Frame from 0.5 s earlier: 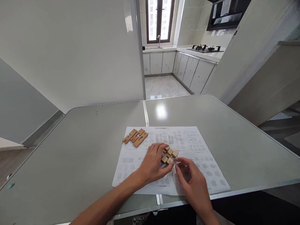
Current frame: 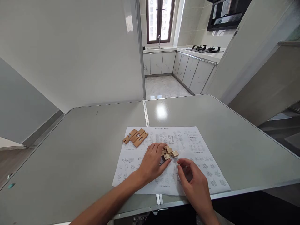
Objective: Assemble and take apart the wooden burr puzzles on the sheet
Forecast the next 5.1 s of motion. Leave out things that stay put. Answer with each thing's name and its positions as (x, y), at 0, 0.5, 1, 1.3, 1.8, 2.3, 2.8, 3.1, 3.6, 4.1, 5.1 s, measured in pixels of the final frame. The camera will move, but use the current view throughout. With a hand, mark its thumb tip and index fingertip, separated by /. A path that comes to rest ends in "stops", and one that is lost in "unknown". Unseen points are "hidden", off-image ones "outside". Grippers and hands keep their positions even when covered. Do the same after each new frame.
light notched wooden block: (165, 150) (141, 131) (137, 130) (133, 133) (133, 133) (133, 133) (133, 133) (133, 133) (133, 133) (133, 133) (135, 131)
light notched wooden block: (167, 154) (144, 133) (140, 131) (136, 134) stops
light notched wooden block: (172, 156) (148, 134) (143, 133) stops
left hand: (169, 160)/(170, 147) (146, 138)/(145, 127) (143, 137)/(140, 126) (160, 152)/(166, 151) (164, 159)/(168, 160) (164, 160)/(168, 160) (164, 160)/(168, 160) (164, 160)/(168, 160) (164, 160)/(168, 160) (164, 160)/(168, 161) (143, 134)/(137, 125)

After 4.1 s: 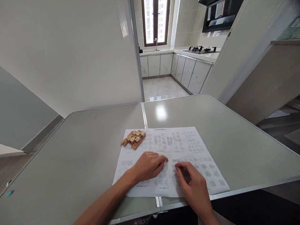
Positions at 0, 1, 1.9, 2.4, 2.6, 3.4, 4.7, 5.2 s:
light notched wooden block: (132, 136) (133, 133) (123, 142) (114, 155) (116, 154) (115, 157) stops
light notched wooden block: (135, 137) (136, 135) (125, 144) (118, 157) stops
light notched wooden block: (140, 137) (139, 136) (130, 144) (124, 156) stops
brown slotted wooden plank: (126, 142) (126, 142) (126, 142) (126, 142) (126, 142) (150, 145) (164, 151) (166, 152)
brown slotted wooden plank: (133, 143) (133, 143) (133, 143) (133, 143) (133, 143) (159, 149) (172, 164) (172, 164)
brown slotted wooden plank: (138, 143) (138, 143) (138, 143) (138, 143) (138, 143) (162, 155) (178, 158) (176, 153)
left hand: (163, 161)/(167, 162) (142, 137)/(135, 128) (129, 149)/(119, 141) (123, 162)/(112, 153) (128, 158)/(118, 147) (159, 156)/(156, 141) (163, 150)/(162, 153) (162, 146)/(161, 154)
right hand: (178, 167)/(175, 168) (178, 167)/(175, 168) (181, 165)/(177, 168) (179, 168)/(175, 168) (179, 167)/(175, 168) (179, 167)/(176, 168) (177, 167)/(180, 153) (175, 164)/(179, 149)

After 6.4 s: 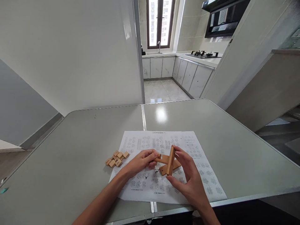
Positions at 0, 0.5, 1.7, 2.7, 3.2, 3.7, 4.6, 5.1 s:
brown slotted wooden plank: (164, 159) (163, 160) (163, 161) (163, 164) (166, 166) (164, 166) (160, 157) (162, 162)
brown slotted wooden plank: (169, 168) (169, 168) (169, 168) (169, 168) (169, 168) (169, 168) (172, 167) (187, 156)
brown slotted wooden plank: (171, 161) (171, 161) (170, 162) (168, 164) (167, 165) (169, 166) (164, 156) (165, 162)
left hand: (160, 153)/(155, 161) (160, 154)/(156, 162) (160, 154)/(159, 162) (161, 158)/(161, 165) (163, 159)/(163, 167) (165, 162)/(165, 167) (160, 153)/(160, 159) (160, 154)/(164, 162)
right hand: (169, 174)/(175, 153) (168, 175)/(175, 155) (167, 176)/(175, 159) (166, 177)/(169, 158) (166, 179)/(169, 159) (168, 179)/(171, 158) (175, 173)/(173, 167) (193, 161)/(190, 165)

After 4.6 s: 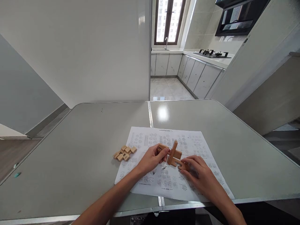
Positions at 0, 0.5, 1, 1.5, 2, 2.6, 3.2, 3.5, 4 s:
brown slotted wooden plank: (170, 152) (172, 157) (177, 164) (177, 171) (178, 172) (175, 167) (175, 167) (178, 163) (178, 159)
brown slotted wooden plank: (179, 163) (195, 154) (192, 155) (187, 165) (185, 168) (181, 167) (180, 167) (183, 161) (185, 157)
brown slotted wooden plank: (173, 152) (175, 157) (177, 166) (175, 174) (175, 175) (173, 172) (172, 172) (177, 165) (178, 162)
left hand: (170, 148)/(169, 155) (171, 150)/(173, 157) (174, 154)/(175, 165) (175, 157)/(173, 171) (176, 159)/(174, 170) (174, 156)/(172, 167) (174, 156)/(172, 166) (173, 153)/(174, 162) (182, 171)/(174, 143)
right hand: (183, 169)/(180, 163) (203, 158)/(199, 162) (201, 155)/(192, 156) (191, 155)/(184, 161) (189, 157)/(183, 162) (184, 160)/(177, 160) (183, 160)/(178, 163) (184, 158)/(179, 160) (186, 157)/(185, 163)

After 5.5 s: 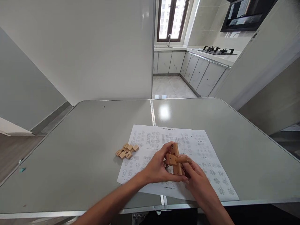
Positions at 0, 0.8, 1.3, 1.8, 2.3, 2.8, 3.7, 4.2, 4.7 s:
light notched wooden block: (122, 149) (122, 149) (122, 149) (122, 149) (122, 149) (122, 149) (128, 148) (171, 157) (177, 166)
light notched wooden block: (126, 151) (126, 151) (126, 151) (126, 151) (126, 151) (126, 151) (131, 149) (174, 161) (180, 169)
light notched wooden block: (132, 151) (132, 151) (132, 151) (132, 151) (132, 151) (132, 151) (136, 149) (180, 163) (186, 167)
brown slotted wooden plank: (177, 159) (178, 161) (178, 159) (208, 138) (204, 136) stops
brown slotted wooden plank: (172, 159) (173, 159) (172, 156) (209, 136) (202, 135) stops
brown slotted wooden plank: (182, 159) (183, 159) (182, 155) (208, 138) (204, 137) stops
left hand: (188, 184)/(180, 145) (190, 189)/(181, 147) (188, 184)/(180, 146) (184, 165)/(178, 145) (183, 164)/(181, 152) (182, 164)/(183, 157) (138, 154)/(126, 144) (177, 168)/(172, 153) (179, 182)/(177, 152)
right hand: (182, 158)/(176, 159) (183, 157)/(178, 157) (185, 155)/(177, 156) (215, 140)/(214, 142) (206, 136)/(209, 138) (202, 156)/(203, 152) (200, 163)/(196, 161) (199, 163)/(194, 161) (191, 170)/(189, 158)

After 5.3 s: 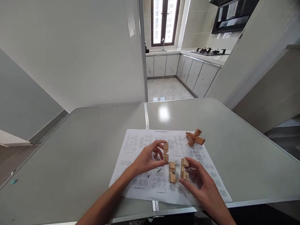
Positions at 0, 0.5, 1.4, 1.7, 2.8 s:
light notched wooden block: (166, 153) (166, 152) (169, 160) (170, 163) (169, 157)
light notched wooden block: (185, 169) (190, 164) (172, 157) (171, 158) (168, 152)
left hand: (169, 165)/(168, 143) (171, 164)/(166, 143) (173, 172)/(170, 149) (173, 174)/(172, 153) (173, 169)/(168, 149)
right hand: (181, 177)/(185, 159) (192, 168)/(192, 153) (176, 160)/(173, 156) (175, 160)/(173, 157) (178, 159)/(176, 153)

